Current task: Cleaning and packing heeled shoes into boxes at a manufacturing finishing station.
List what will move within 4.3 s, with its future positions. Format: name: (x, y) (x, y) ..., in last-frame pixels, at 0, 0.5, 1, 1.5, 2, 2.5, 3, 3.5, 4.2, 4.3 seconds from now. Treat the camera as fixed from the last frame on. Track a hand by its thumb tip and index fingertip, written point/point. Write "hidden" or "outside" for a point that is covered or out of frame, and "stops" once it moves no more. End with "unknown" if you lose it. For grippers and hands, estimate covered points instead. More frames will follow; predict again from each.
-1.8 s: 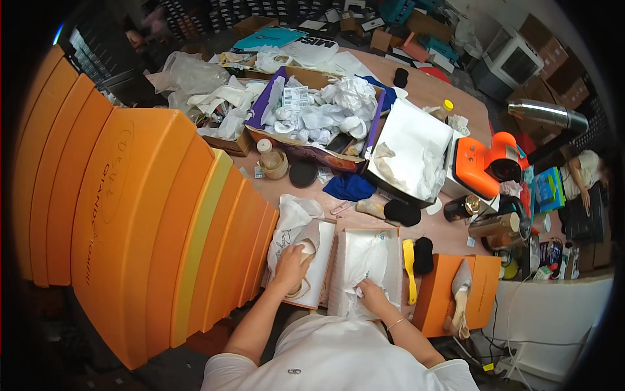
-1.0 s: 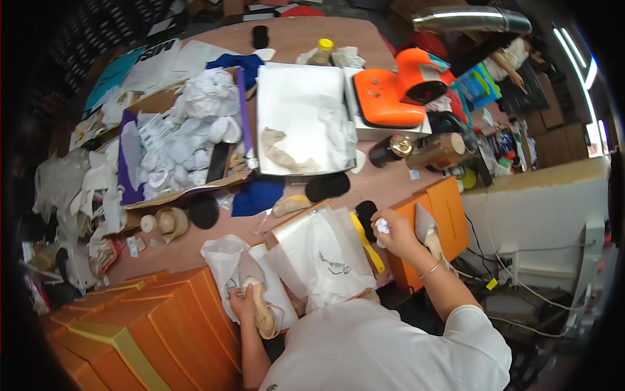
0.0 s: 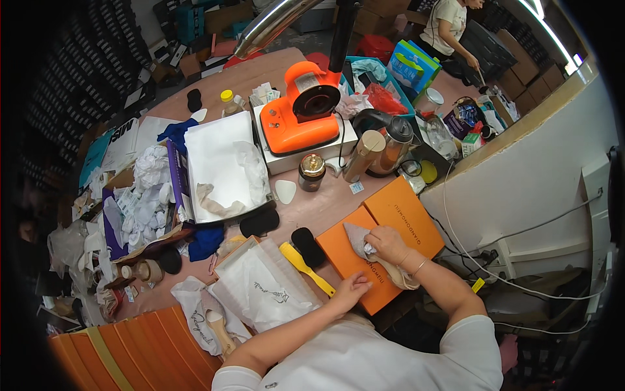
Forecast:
glittery pointed slingback shoe: (376, 254) (368, 247) (276, 282) (267, 296) (276, 296) (274, 298) (272, 299) (279, 291) (275, 285) (251, 295)
small white paper wad: (370, 248) (364, 236) (261, 275) (253, 287) (266, 283) (262, 284) (263, 286) (270, 286) hidden hidden
large crumpled white tissue sheet: (151, 166) (151, 166) (151, 166) (151, 166) (151, 166) (151, 166) (151, 166) (151, 166) (148, 170) (145, 213)
left hand: (368, 283)/(364, 274) (374, 254)/(365, 245) (284, 292)/(272, 285) (276, 304)/(270, 300) (281, 301)/(276, 299) (280, 302)/(276, 299) (278, 304)/(272, 298) (288, 302)/(281, 293) (289, 307)/(280, 294) (244, 308)/(241, 291)
right hand: (372, 246)/(367, 241) (365, 235)/(363, 226) (261, 279)/(253, 266) (250, 293)/(247, 282) (262, 292)/(259, 279) (260, 292)/(260, 280) (260, 295)/(261, 279) (274, 292)/(267, 279) (151, 178)/(146, 162) (156, 219)/(152, 214)

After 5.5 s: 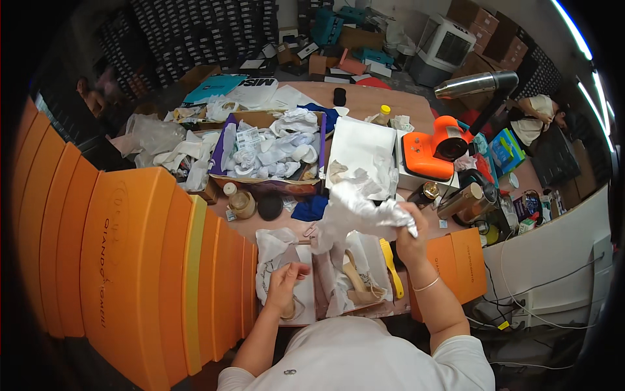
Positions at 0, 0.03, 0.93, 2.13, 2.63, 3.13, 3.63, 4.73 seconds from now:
large crumpled white tissue sheet: (359, 208) (353, 225) (360, 285) (332, 279) (349, 277) (337, 280) (381, 288) (350, 266)
left hand: (294, 261)/(311, 261) (293, 262)/(318, 263) (354, 303)/(353, 297) (333, 278)/(336, 272) (333, 280)/(338, 269) (340, 289)/(339, 279) (353, 292)/(354, 282) (356, 292)/(352, 281)
right hand: (387, 222)/(387, 211) (378, 240)/(379, 227) (387, 295)/(379, 273) (362, 296)/(343, 288) (368, 278)/(367, 260) (344, 304)/(356, 267) (380, 294)/(379, 284) (358, 282)/(353, 270)

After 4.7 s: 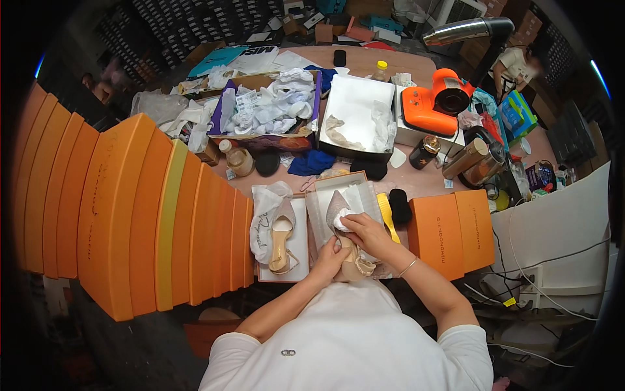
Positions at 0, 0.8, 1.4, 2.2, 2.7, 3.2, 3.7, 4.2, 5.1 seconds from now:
glittery pointed slingback shoe: (346, 236) (353, 231) (351, 226) stops
crumpled white tissue paper: hidden (294, 80) (294, 80) (273, 102) (294, 204) (290, 207) (304, 205) (305, 196) (318, 276)
white tissue paper piece: hidden hidden hidden hidden hidden hidden hidden (284, 147) (335, 251)
rounded white stuffing wad: hidden hidden hidden (262, 120) (264, 120) (266, 119) (299, 106) stops
left hand: (349, 248)/(346, 237) (352, 252)/(350, 230) (353, 248)/(351, 234) (290, 177)/(266, 171) (292, 200)/(290, 195) (283, 197)/(284, 194) (303, 202)/(306, 202) (279, 185)/(295, 186) (318, 256)/(322, 249)
right hand: (349, 236)/(343, 223) (362, 214)/(358, 187) (344, 218)/(344, 193) (284, 101)/(286, 103) (263, 129)/(256, 127) (267, 116)/(274, 122) (287, 123)/(279, 115) (289, 145)/(287, 143) (348, 246)/(352, 247)

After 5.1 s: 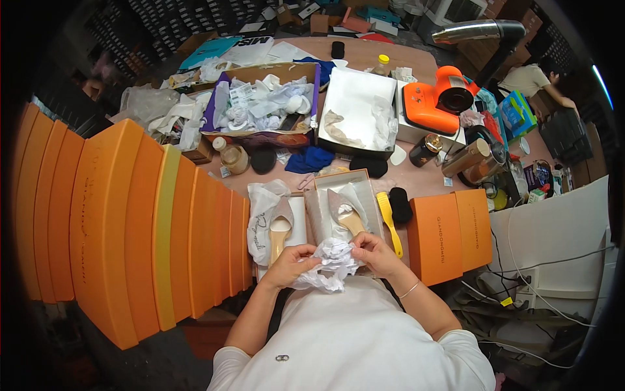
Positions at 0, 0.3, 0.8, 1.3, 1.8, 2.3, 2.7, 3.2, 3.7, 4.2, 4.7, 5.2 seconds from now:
crumpled white tissue paper: (320, 279) (317, 278) (306, 262) (294, 250) (328, 253) (313, 253) (298, 253) hidden hidden hidden hidden hidden
white tissue paper piece: (337, 254) (327, 254) (330, 229) (342, 224) (339, 222) (337, 229) (329, 213) (328, 215) (342, 231) (351, 225) stops
left hand: (320, 260)/(324, 251) (313, 254)/(317, 253) (305, 245)/(301, 248) (298, 235)/(291, 231) (317, 224)/(328, 229) (311, 223)/(317, 219) (298, 224)/(300, 220) (292, 193)/(293, 190) (312, 206)/(322, 201) (316, 212)/(328, 200) (307, 209)/(303, 206) (315, 231)/(317, 206)
right hand: (351, 249)/(354, 250) (341, 251)/(341, 246) (360, 221)/(361, 221) (361, 213)/(357, 213) (370, 218)/(363, 215) (381, 229)/(397, 202) (354, 220)/(349, 208) (357, 225)/(333, 198) (351, 235)/(339, 212) (368, 233)/(357, 219) (389, 221)/(379, 211) (382, 220)/(377, 213)

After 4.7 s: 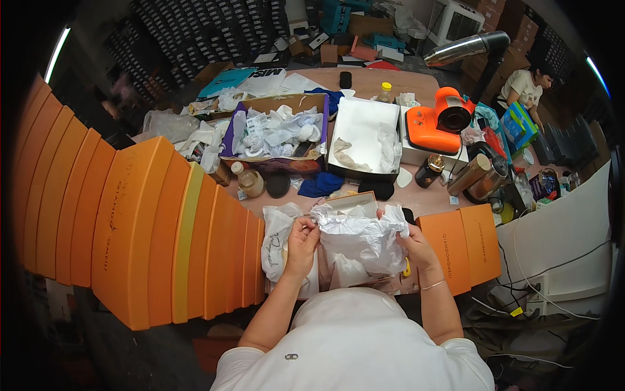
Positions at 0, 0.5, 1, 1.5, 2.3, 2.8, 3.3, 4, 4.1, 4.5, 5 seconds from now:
white tissue paper piece: (359, 238) (356, 237) (362, 251) (343, 232) (349, 242) (340, 237) (348, 253) (338, 266) (342, 263) (347, 265) (348, 253)
left hand: (317, 227)/(313, 224) (322, 244)/(325, 224) (349, 233)/(351, 227) (310, 229)/(315, 223) (346, 246)/(342, 224) (314, 238)/(318, 221) (342, 240)/(342, 222) (336, 266)/(340, 251) (345, 269)/(353, 252) (348, 261)/(352, 254) (340, 260)/(346, 251)
right hand: (392, 237)/(384, 228) (386, 236)/(381, 230) (366, 233)/(360, 211) (385, 209)/(383, 194) (363, 256)/(349, 236) (370, 243)/(376, 232) (351, 252)/(345, 234) (360, 269)/(347, 238) (361, 266)/(350, 231) (361, 265)/(353, 238) (365, 261)/(355, 240)

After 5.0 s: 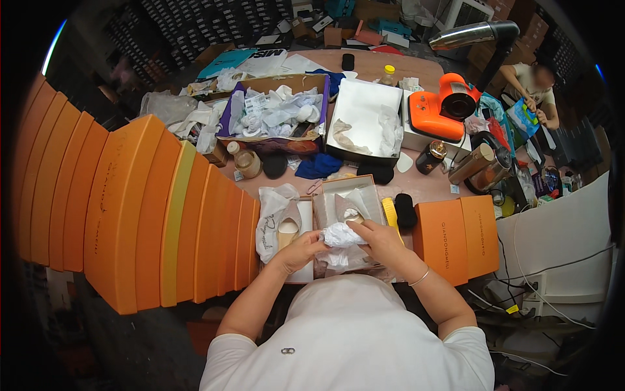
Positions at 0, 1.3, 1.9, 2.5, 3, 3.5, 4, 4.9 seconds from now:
glittery pointed slingback shoe: (288, 230) (288, 230) (286, 237) (297, 239) (327, 255) (330, 249) (287, 237) (288, 235)
white tissue paper piece: (343, 238) (331, 249) (352, 289) (353, 253) (325, 237) (332, 220) (282, 226) (283, 227)
left hand: (334, 244)/(341, 235) (331, 258)/(324, 246) (277, 242)/(272, 238) (297, 246)/(298, 243) (331, 262)/(327, 248) (334, 261)/(325, 241) (282, 249)/(284, 245) (369, 249)/(371, 247)
right hand: (360, 246)/(350, 224) (356, 257)/(351, 235) (346, 299)/(345, 283) (345, 261)/(348, 243) (328, 248)/(329, 238) (326, 234)/(335, 198) (384, 257)/(386, 244) (374, 254)/(376, 247)

